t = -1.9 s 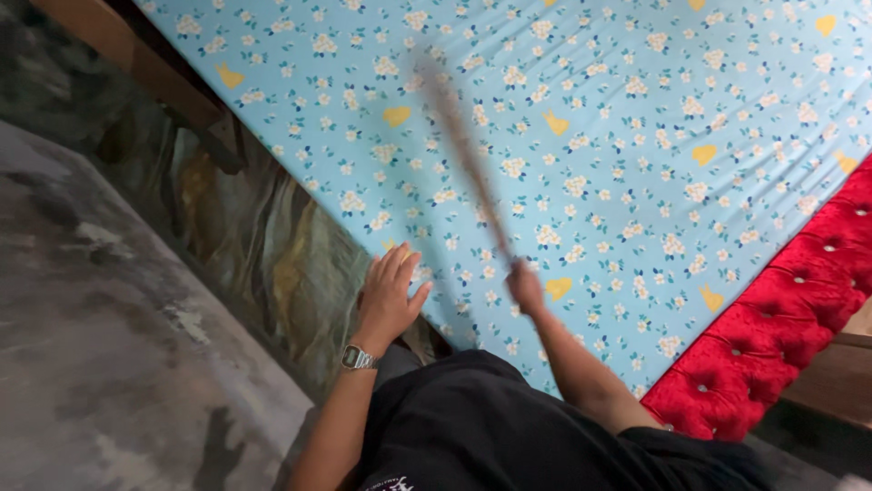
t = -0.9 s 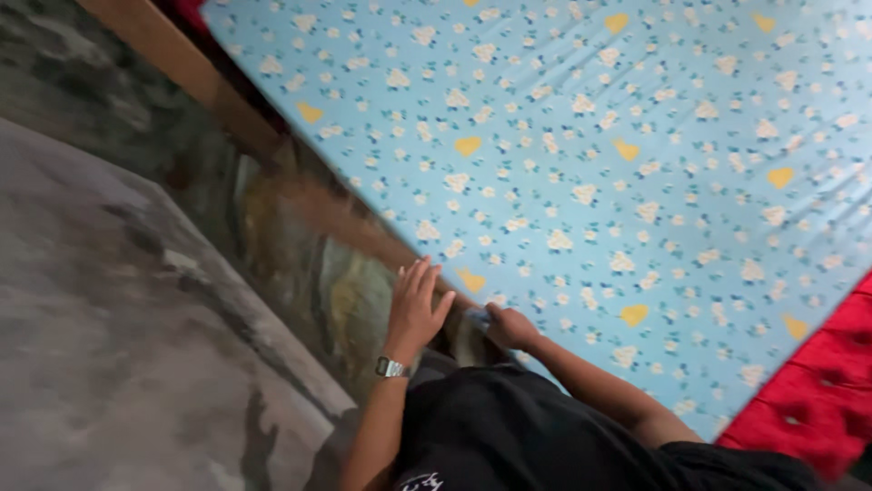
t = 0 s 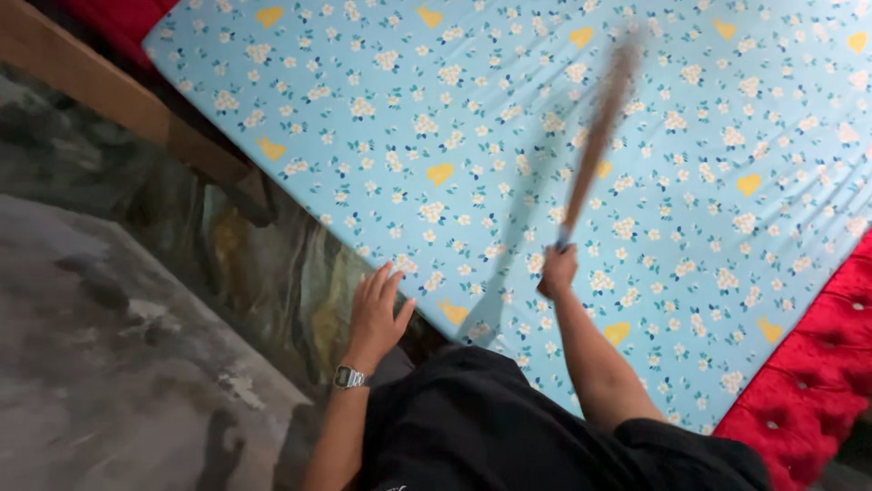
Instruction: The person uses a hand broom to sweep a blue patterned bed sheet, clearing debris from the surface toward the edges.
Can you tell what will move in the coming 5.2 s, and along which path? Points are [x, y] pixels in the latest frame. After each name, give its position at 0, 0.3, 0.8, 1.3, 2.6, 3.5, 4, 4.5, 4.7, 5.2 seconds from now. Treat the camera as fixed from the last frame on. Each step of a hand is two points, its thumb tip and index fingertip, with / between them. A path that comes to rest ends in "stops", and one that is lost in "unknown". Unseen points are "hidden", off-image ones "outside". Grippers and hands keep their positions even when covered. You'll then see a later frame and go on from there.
brown stick hand broom: [593, 157] [538, 181] [426, 188] [477, 181] [362, 234] [344, 255] [599, 161] [340, 245] [462, 144] [447, 192]
left hand: [413, 299]/[399, 271] [423, 293]/[410, 264] [425, 276]/[413, 246] [400, 279]/[385, 252] [416, 272]/[401, 244] [407, 262]/[392, 235] [391, 269]/[375, 243] [403, 264]/[386, 237] [398, 268]/[382, 242] [398, 269]/[381, 242]
right hand: [546, 245]/[558, 249] [527, 262]/[529, 263] [496, 274]/[496, 266] [492, 267]/[493, 264] [473, 291]/[467, 279] [467, 296]/[462, 287] [531, 220]/[537, 221] [464, 291]/[461, 283] [499, 243]/[502, 237] [483, 277]/[484, 270]

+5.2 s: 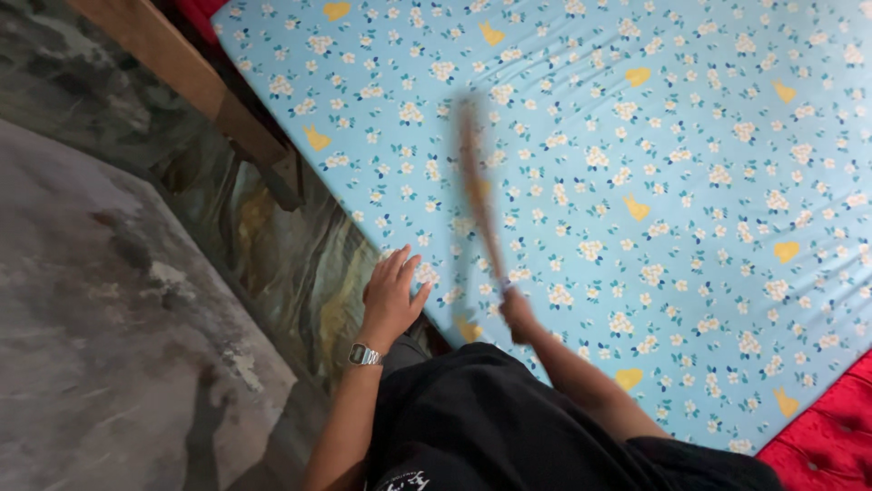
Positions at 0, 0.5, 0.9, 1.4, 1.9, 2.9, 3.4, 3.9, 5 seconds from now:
brown stick hand broom: [481, 211] [506, 173] [544, 209] [451, 195] [525, 205] [531, 208] [334, 281] [420, 158] [470, 142]
left hand: [430, 284]/[418, 255] [436, 285]/[426, 256] [428, 288]/[417, 259] [439, 285]/[428, 256] [429, 287]/[417, 258] [419, 290]/[406, 262] [397, 278]/[386, 249] [350, 232]/[345, 203] [365, 208]/[352, 180]
right hand: [503, 301]/[505, 295] [525, 277]/[530, 269] [521, 285]/[524, 285] [504, 288]/[506, 282] [510, 287]/[518, 278] [513, 288]/[516, 289] [447, 335]/[444, 323] [432, 266]/[443, 259] [479, 218]/[480, 216]

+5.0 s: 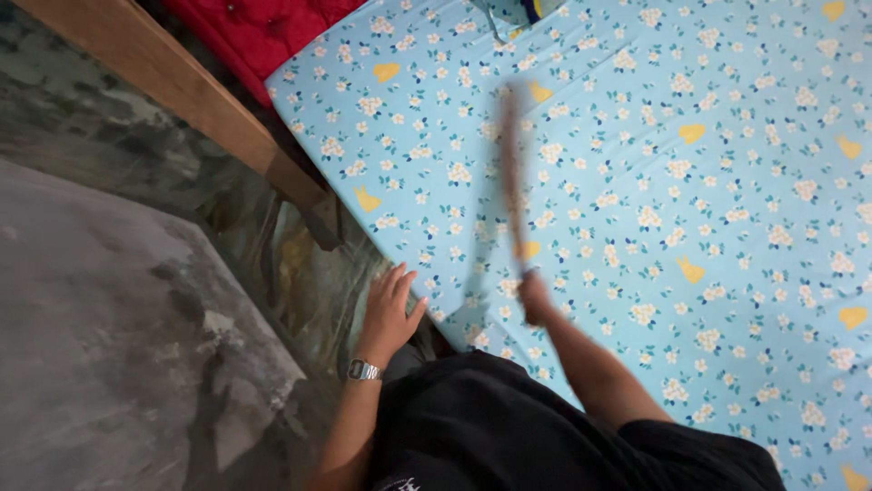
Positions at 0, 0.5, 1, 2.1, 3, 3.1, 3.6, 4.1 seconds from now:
brown stick hand broom: [515, 202] [472, 182] [509, 207] [409, 238] [485, 197] [421, 230] [554, 148] [402, 208]
left hand: [425, 300]/[412, 271] [435, 289]/[423, 261] [421, 287]/[410, 259] [424, 283]/[415, 254] [407, 282]/[395, 256] [412, 281]/[400, 254] [398, 274]/[389, 246] [365, 259]/[354, 234]
right hand: [523, 279]/[524, 275] [519, 274]/[521, 269] [513, 290]/[518, 286] [477, 317]/[476, 303] [500, 284]/[504, 280] [482, 306]/[481, 295] [529, 242]/[537, 240] [469, 280]/[472, 271]

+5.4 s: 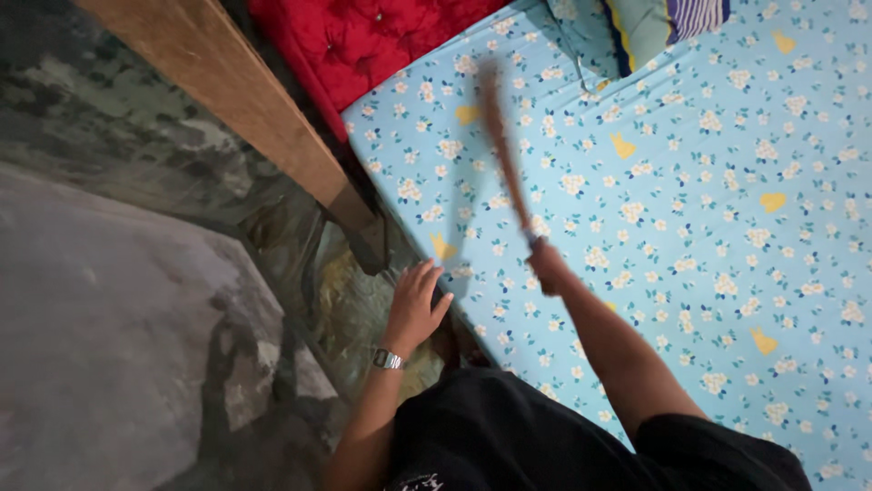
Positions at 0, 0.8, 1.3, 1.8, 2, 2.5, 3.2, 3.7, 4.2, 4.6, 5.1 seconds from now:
brown stick hand broom: [511, 177] [446, 215] [532, 166] [521, 194] [577, 193] [489, 223] [456, 258] [656, 256] [484, 251] [682, 270] [450, 277]
left hand: [450, 293]/[439, 266] [451, 289]/[440, 260] [441, 300]/[428, 271] [452, 301]/[441, 272] [458, 306]/[447, 276] [480, 312]/[473, 282] [494, 323]/[487, 292] [485, 339]/[477, 308] [497, 339]/[490, 308] [482, 343]/[473, 314] [511, 344]/[505, 314]
right hand: [532, 255]/[537, 248] [513, 287]/[515, 276] [521, 239]/[529, 236] [557, 277]/[563, 266] [558, 268]/[569, 262] [554, 309]/[555, 297] [548, 339]/[543, 329] [596, 302]/[600, 308] [547, 336]/[548, 324] [604, 300]/[606, 306] [542, 356]/[538, 345]

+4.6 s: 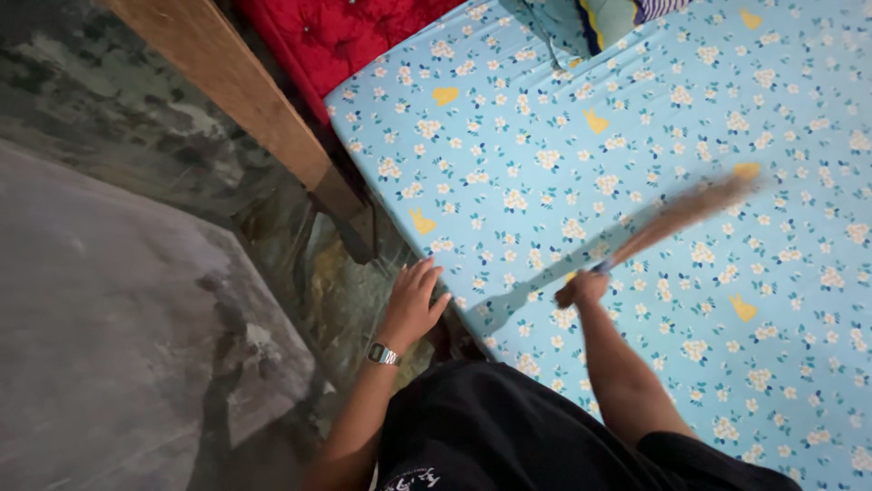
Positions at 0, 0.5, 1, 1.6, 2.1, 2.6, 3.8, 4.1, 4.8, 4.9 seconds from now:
brown stick hand broom: [654, 232] [429, 249] [615, 237] [550, 210] [500, 248] [461, 252] [544, 250] [546, 258] [741, 313] [682, 302]
left hand: [449, 294]/[440, 267] [476, 293]/[470, 264] [469, 300]/[463, 270] [479, 296]/[475, 268] [470, 302]/[462, 273] [504, 325]/[497, 295] [484, 367]/[475, 339] [508, 378]/[498, 350] [562, 414]/[553, 383] [557, 406]/[547, 376]
right hand: [580, 267]/[583, 272] [521, 324]/[518, 313] [568, 290]/[573, 294] [563, 298]/[569, 291] [520, 333]/[525, 321] [520, 347]/[524, 335] [536, 366]/[540, 354] [553, 361]/[562, 343] [658, 354]/[678, 356] [632, 367]/[640, 366]

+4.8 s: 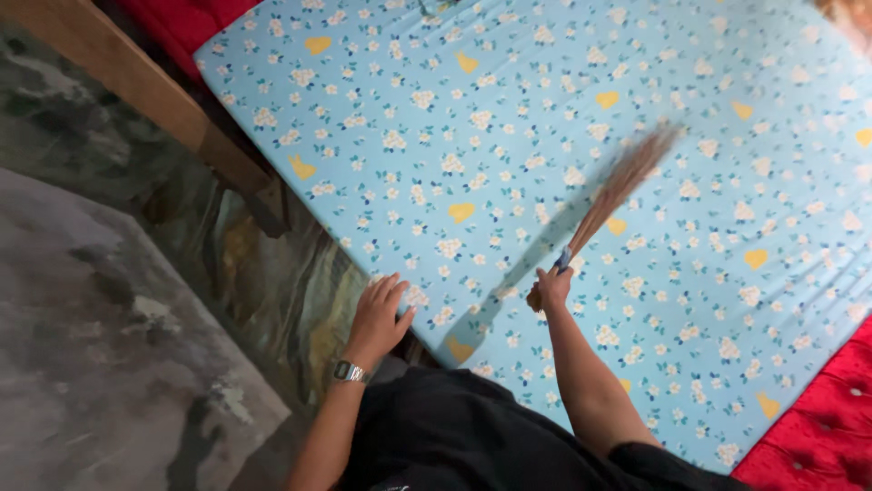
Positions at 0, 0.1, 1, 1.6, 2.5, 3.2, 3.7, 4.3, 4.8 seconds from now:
brown stick hand broom: [599, 215] [552, 216] [552, 207] [454, 175] [479, 187] [354, 258] [608, 232] [406, 217] [519, 221]
left hand: [414, 308]/[405, 281] [410, 303]/[401, 277] [380, 274]/[371, 246] [393, 260]/[388, 229] [401, 265]/[396, 235] [423, 266]/[421, 234] [449, 264]/[460, 231] [470, 265]/[481, 229] [432, 273]/[437, 239]
right hand: [535, 267]/[553, 266] [515, 284]/[523, 283] [511, 250]/[509, 259] [480, 269]/[486, 262] [496, 281]/[502, 275] [457, 329]/[455, 320] [529, 269]/[537, 275] [478, 311]/[477, 303] [493, 295]/[497, 294]

